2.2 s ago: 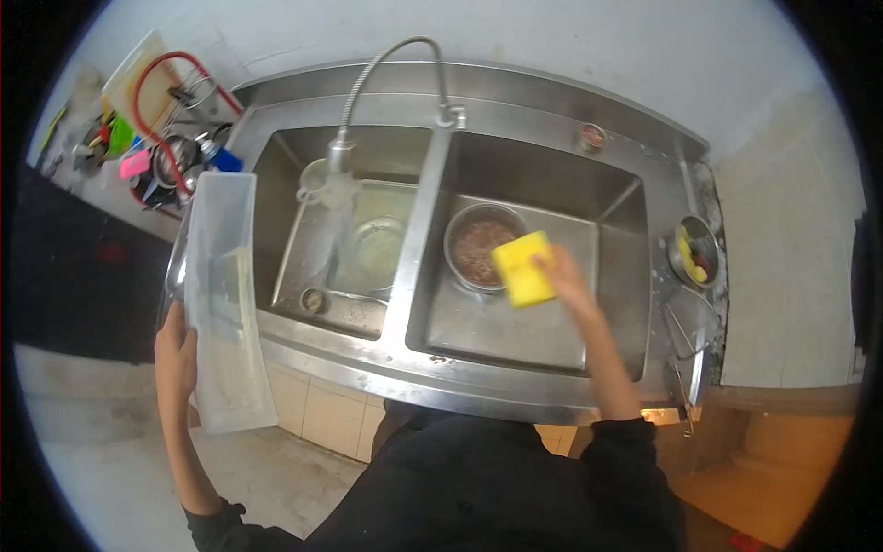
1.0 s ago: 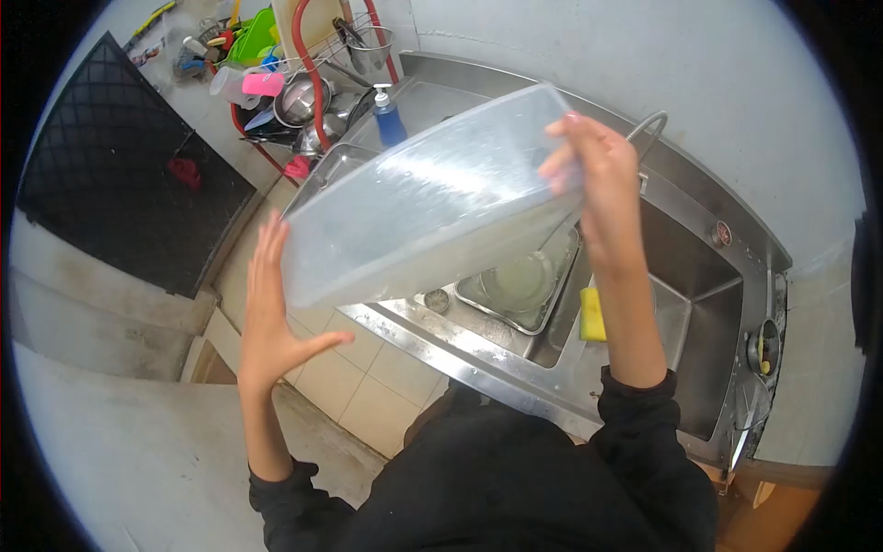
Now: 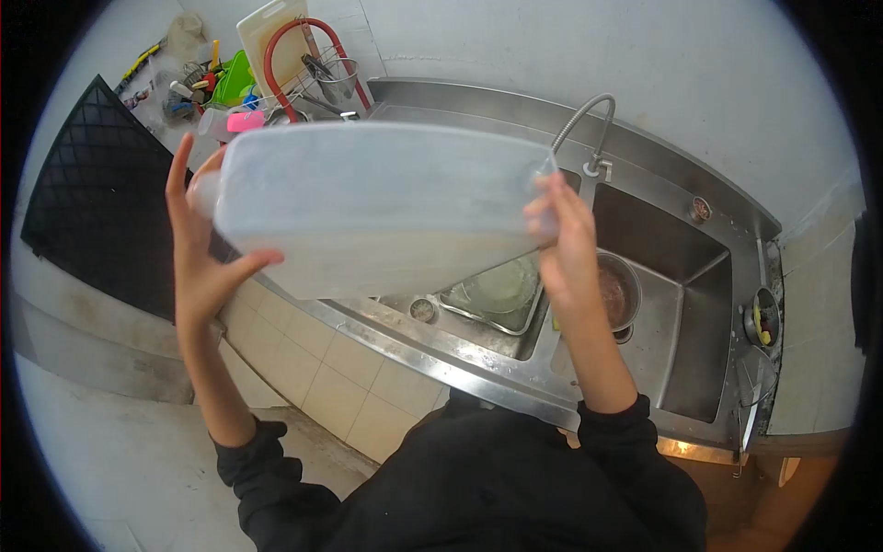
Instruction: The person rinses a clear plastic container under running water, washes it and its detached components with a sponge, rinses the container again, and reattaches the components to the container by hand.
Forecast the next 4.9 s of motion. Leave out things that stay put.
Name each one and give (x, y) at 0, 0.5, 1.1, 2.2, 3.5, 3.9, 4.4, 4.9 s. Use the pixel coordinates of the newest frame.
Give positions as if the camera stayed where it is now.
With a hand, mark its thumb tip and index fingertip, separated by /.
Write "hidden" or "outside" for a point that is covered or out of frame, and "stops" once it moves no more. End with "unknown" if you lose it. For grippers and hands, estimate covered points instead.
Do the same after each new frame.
clear plastic container: (379, 207) (416, 305) (412, 321) (385, 316) (396, 305) (417, 308) (644, 265) (729, 325)
yellow sponge: (556, 320) (556, 320) (556, 320) (416, 275) (417, 317) (460, 321) (749, 326) (721, 332)
left hand: (286, 257)/(187, 137) (354, 361)/(338, 330) (383, 314)/(353, 291) (347, 316)/(328, 288) (353, 314)/(333, 290) (342, 327)/(314, 308) (478, 358)/(452, 324) (666, 362)/(664, 339)
right hand: (560, 178)/(534, 183) (469, 401)/(462, 388) (453, 433)/(448, 429) (424, 282)/(420, 274) (436, 329)/(430, 312) (450, 328)/(445, 306) (745, 351)/(750, 311) (725, 347)/(722, 333)

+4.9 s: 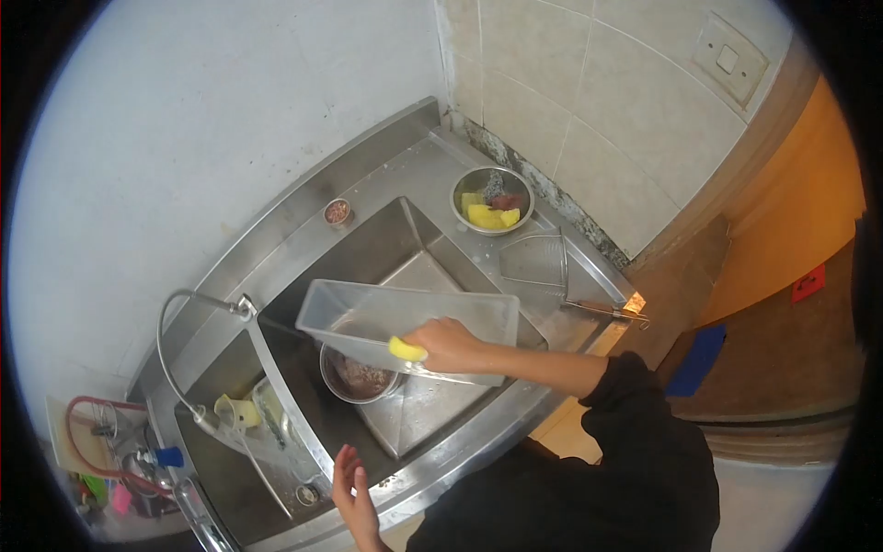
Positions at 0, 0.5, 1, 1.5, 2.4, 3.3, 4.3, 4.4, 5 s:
clear plastic container: (403, 338) (436, 308) (428, 306) (428, 306) (422, 325) (406, 330) (430, 322) (420, 320) (428, 312)
yellow sponge: (407, 349) (430, 339) (472, 211) (471, 210) (471, 193) (418, 330) (461, 347) (447, 341) (451, 326)
left hand: (360, 469)/(345, 449) (372, 435)/(362, 418) (376, 426)/(364, 412) (379, 434)/(366, 419) (433, 348)/(402, 337) (431, 365)/(395, 353) (433, 349)/(403, 339) (432, 353)/(401, 343) (440, 351)/(408, 336)
right hand: (427, 353)/(410, 348) (440, 343)/(435, 333) (478, 222)/(470, 196) (477, 215)/(468, 200) (474, 195)/(462, 186) (423, 324)/(417, 318) (463, 339)/(461, 335) (441, 325)/(440, 320) (455, 325)/(454, 318)

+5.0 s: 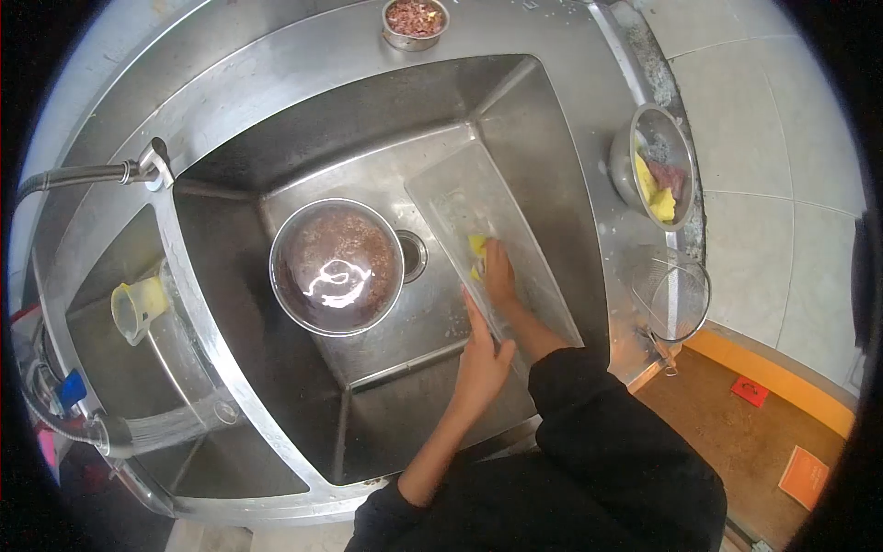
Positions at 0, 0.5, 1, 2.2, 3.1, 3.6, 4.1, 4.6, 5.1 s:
clear plastic container: (490, 255) (495, 253) (492, 257) (469, 281) (483, 283) (490, 279) (495, 287) stops
yellow sponge: (479, 254) (499, 287) (494, 307) (444, 248) hidden hidden hidden hidden hidden
left hand: (504, 342)/(457, 294) (505, 335)/(459, 285) (500, 334)/(462, 280) (477, 352)/(438, 307) (488, 355)/(453, 292) (483, 354)/(479, 296) (503, 349)/(492, 293) (501, 356)/(492, 292) (492, 348)/(479, 286)
right hand: (487, 258)/(488, 246) (501, 285)/(504, 278) (482, 296)/(493, 296) (435, 260)/(438, 243) (457, 376)/(449, 359) (471, 354)/(471, 338) (519, 371)/(512, 361) (478, 260)/(467, 249) (503, 181)/(483, 177)

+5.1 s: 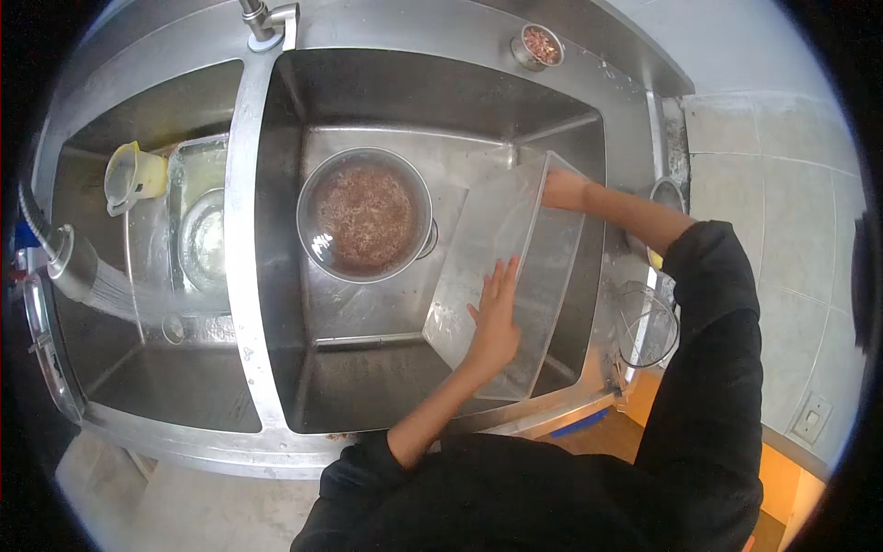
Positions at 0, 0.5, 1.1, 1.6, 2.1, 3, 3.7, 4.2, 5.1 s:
clear plastic container: (508, 276) (509, 276) (501, 272) (526, 248) (476, 239) stops
yellow sponge: hidden hidden hidden (627, 254) (319, 449) (75, 429) (107, 431) (130, 437) (171, 424)
small clear spout component: hidden hidden hidden hidden hidden hidden (93, 448) (89, 434) (29, 313)
left hand: (504, 321)/(515, 261) (503, 319)/(519, 262) (509, 329)/(524, 274) (514, 307)/(517, 261) (85, 447)/(72, 434) unknown
right hand: (540, 197)/(523, 188) (532, 213)/(528, 209) (511, 201)/(507, 194) (653, 271)/(643, 247) (341, 468)/(307, 429) (69, 432)/(63, 403) (90, 419)/(95, 409) (123, 452)/(127, 422) (155, 419)/(165, 406)

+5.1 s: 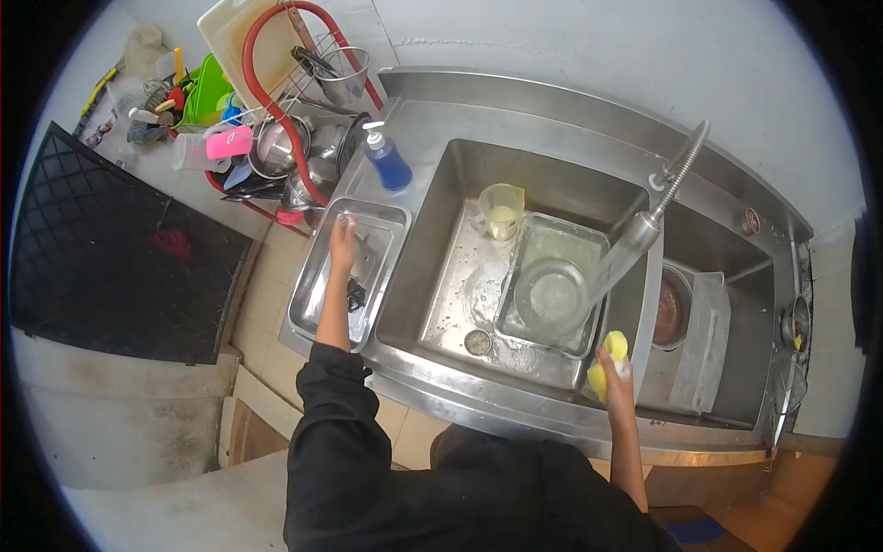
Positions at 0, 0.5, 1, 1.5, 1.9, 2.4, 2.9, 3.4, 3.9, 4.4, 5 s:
yellow sponge: (608, 362) (576, 362) (560, 340) (562, 319) (542, 353) (493, 342) (502, 351) (523, 349) (452, 310) (506, 331) (506, 319)
black plastic component: (355, 294) (351, 293) (415, 301) (560, 337) (532, 353) (481, 332) (319, 289) stops
flat translucent gray component: (367, 259) (367, 259) (367, 259) (367, 259) (367, 259) (367, 259) (367, 259) (355, 275) (438, 334) (507, 306) (509, 353)
left hand: (350, 223)/(349, 214) (362, 299)/(342, 288) (397, 298)/(428, 283) (555, 324)/(571, 315) (524, 334)/(547, 334) (459, 325)/(486, 323) (320, 279)/(310, 278) (352, 265)/(349, 268) (450, 294)/(462, 287) (503, 303)/(503, 296) (481, 301)/(513, 307)
right hand: (602, 353)/(601, 352) (565, 352)/(563, 350) (555, 341)/(562, 330) (580, 327)/(586, 317) (549, 369)/(552, 350) (486, 367)/(486, 350) (488, 353)/(490, 341) (520, 343)/(522, 335) (452, 316)/(460, 296) (494, 334)/(510, 309) (525, 312)/(525, 305)

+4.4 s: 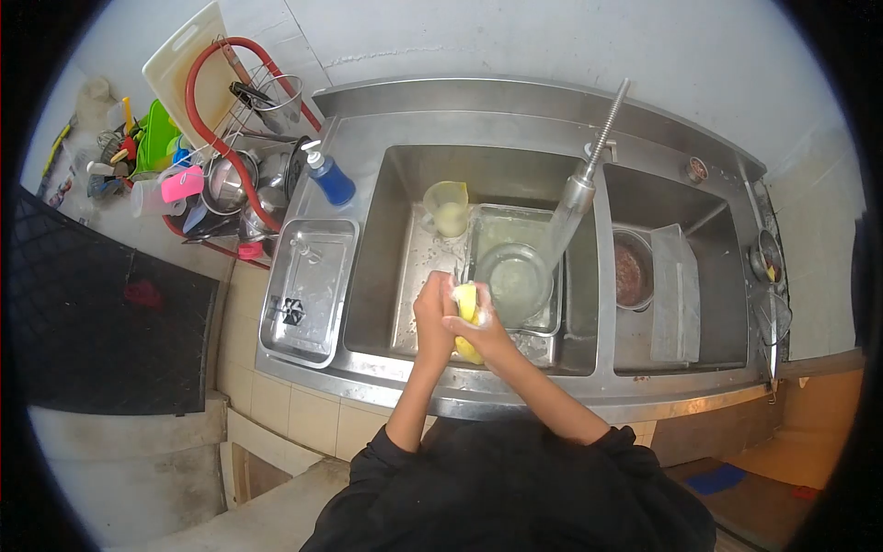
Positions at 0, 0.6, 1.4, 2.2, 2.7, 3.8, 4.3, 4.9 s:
clear plastic container: (675, 295) (675, 295) (675, 295) (675, 295) (687, 283) (714, 335) (743, 320) (479, 230)
yellow sponge: (468, 317) (465, 306) (313, 309) (313, 309) (315, 305) (815, 242) (804, 259) (784, 286)
flat translucent gray component: (455, 287) (469, 335) (290, 327) (290, 303) (306, 309) stops
left hand: (452, 284)/(451, 279) (433, 290)/(467, 291) (261, 333)/(277, 316) (278, 302)/(276, 296) (328, 314)/(296, 325) (825, 240)/(815, 246) (790, 245)/(789, 221) (268, 470)/(258, 440)
right hand: (447, 314)/(461, 290) (474, 289)/(474, 284) (327, 290)/(327, 276) (674, 276)/(689, 266) (715, 286)/(718, 286) (750, 376)/(746, 366) (794, 370)/(793, 356) (584, 240)/(568, 227)

